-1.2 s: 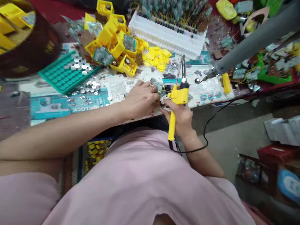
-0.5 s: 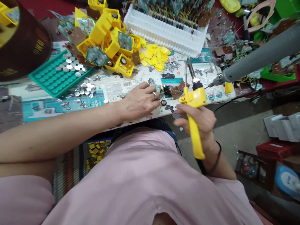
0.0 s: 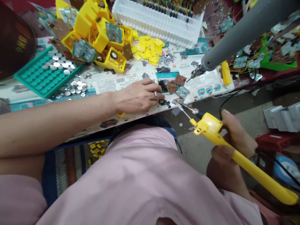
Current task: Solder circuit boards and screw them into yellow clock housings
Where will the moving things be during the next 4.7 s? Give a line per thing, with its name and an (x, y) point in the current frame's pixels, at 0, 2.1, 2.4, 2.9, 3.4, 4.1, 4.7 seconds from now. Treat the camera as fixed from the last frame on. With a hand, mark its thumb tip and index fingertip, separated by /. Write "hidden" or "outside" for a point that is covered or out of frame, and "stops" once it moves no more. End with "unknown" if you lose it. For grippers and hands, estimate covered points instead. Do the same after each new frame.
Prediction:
yellow soldering gun: (220, 141) (189, 146) (196, 146) (190, 143) (203, 143) (190, 144) (187, 144)
left hand: (156, 103)/(152, 105) (155, 105)/(152, 108) (155, 105)/(153, 108) (154, 105)/(153, 107) (156, 105)/(153, 109) (156, 106)/(152, 110) (154, 108)/(151, 111)
right hand: (221, 145)/(225, 115) (178, 141)/(182, 144) (185, 140)/(188, 143) (183, 139)/(187, 142) (195, 141)/(195, 140) (181, 141)/(185, 145) (179, 142)/(184, 145)

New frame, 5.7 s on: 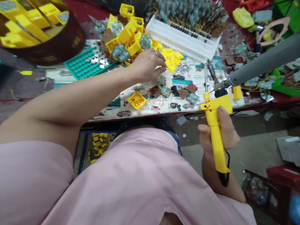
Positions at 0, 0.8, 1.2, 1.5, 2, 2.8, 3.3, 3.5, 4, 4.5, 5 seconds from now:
yellow soldering gun: (214, 119) (164, 92) (160, 82) (172, 91) (168, 105) (165, 122) (171, 120) (168, 120) (170, 116) stops
small round black buzzer: hidden (152, 97) (142, 90) stops
left hand: (165, 67)/(163, 67) (133, 94)/(133, 96) (131, 93)/(133, 96) (135, 92)/(137, 95) (135, 92)/(136, 94) (136, 92)/(137, 94) stops
right hand: (192, 125)/(218, 108) (155, 99)/(151, 92) (146, 92)/(146, 86) (160, 107)/(162, 85) unknown

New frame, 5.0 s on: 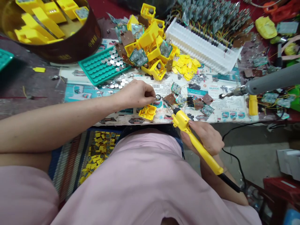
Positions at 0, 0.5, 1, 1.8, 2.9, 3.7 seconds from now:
yellow soldering gun: (190, 133) (185, 135) (183, 136) (181, 135) (187, 133) (185, 132)
right hand: (183, 129)/(186, 124) (179, 131)/(183, 129) (175, 132)/(180, 132) (176, 134)/(179, 135) (177, 128)/(182, 126) (176, 129)/(179, 129)

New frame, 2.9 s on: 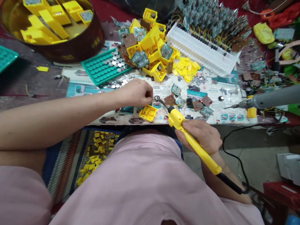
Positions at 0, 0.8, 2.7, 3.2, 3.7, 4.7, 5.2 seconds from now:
yellow soldering gun: (187, 133) (185, 133) (244, 106) (242, 108) stops
circuit board with grey battery holder: hidden hidden (141, 106) (141, 106) (141, 113) hidden hidden
small round black buzzer: (157, 98) (157, 98) (157, 98) (158, 99) (152, 110) stops
left hand: (149, 99)/(149, 100) (149, 99)/(150, 101) (144, 119)/(148, 94) (145, 119)/(151, 91) (150, 118)/(153, 90) (153, 117)/(156, 92) (151, 118)/(156, 92)
right hand: (177, 128)/(182, 127) (175, 130)/(179, 129) (266, 104)/(252, 117) (159, 101)/(155, 97) (153, 112)/(152, 111) (157, 109)/(155, 109) (157, 108)/(157, 110)

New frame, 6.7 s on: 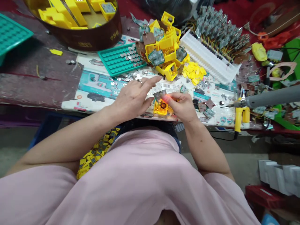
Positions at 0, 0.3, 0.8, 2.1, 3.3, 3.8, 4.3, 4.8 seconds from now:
yellow clock housing: (161, 108) (161, 108) (162, 112) (163, 110) (163, 110) (163, 112) (164, 112) (165, 111)
circuit board with grey battery holder: (160, 96) (165, 95) (170, 115) (172, 112) (163, 109) (162, 111) (164, 112) (165, 112)
left hand: (151, 98)/(159, 78) (167, 116)/(159, 84) (163, 115)/(170, 97) (159, 118)/(164, 112) (157, 116)/(160, 109) (157, 117)/(162, 113) stops
right hand: (161, 95)/(159, 100) (165, 96)/(165, 95) (178, 117)/(173, 116) (173, 113)/(172, 105) (168, 108)/(162, 107) (167, 114)/(163, 110) (167, 117)/(167, 113) (166, 117)/(166, 114)

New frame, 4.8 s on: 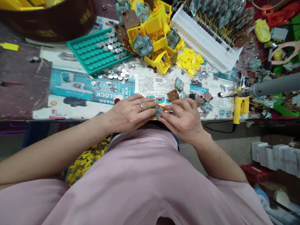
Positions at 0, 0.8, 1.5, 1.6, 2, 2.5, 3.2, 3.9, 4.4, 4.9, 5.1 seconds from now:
grey electric screwdriver: (277, 86) (277, 86) outside outside outside (293, 21) (279, 44) (291, 83) hidden (266, 72) (260, 68)
yellow clock housing: (159, 111) (155, 105) (155, 104) (155, 105) (157, 104) (157, 104) (157, 104) (159, 105) stops
circuit board with grey battery holder: (158, 111) (155, 104) (155, 104) (155, 104) (157, 103) (157, 103) (157, 103) (159, 103) stops
left hand: (151, 118)/(156, 113) (153, 111)/(155, 107) (153, 110)/(154, 104) (154, 111)/(154, 104) unknown
right hand: (159, 118)/(160, 115) outside (237, 106)/(253, 58) (231, 80)/(230, 55) (207, 76)/(217, 59) unknown

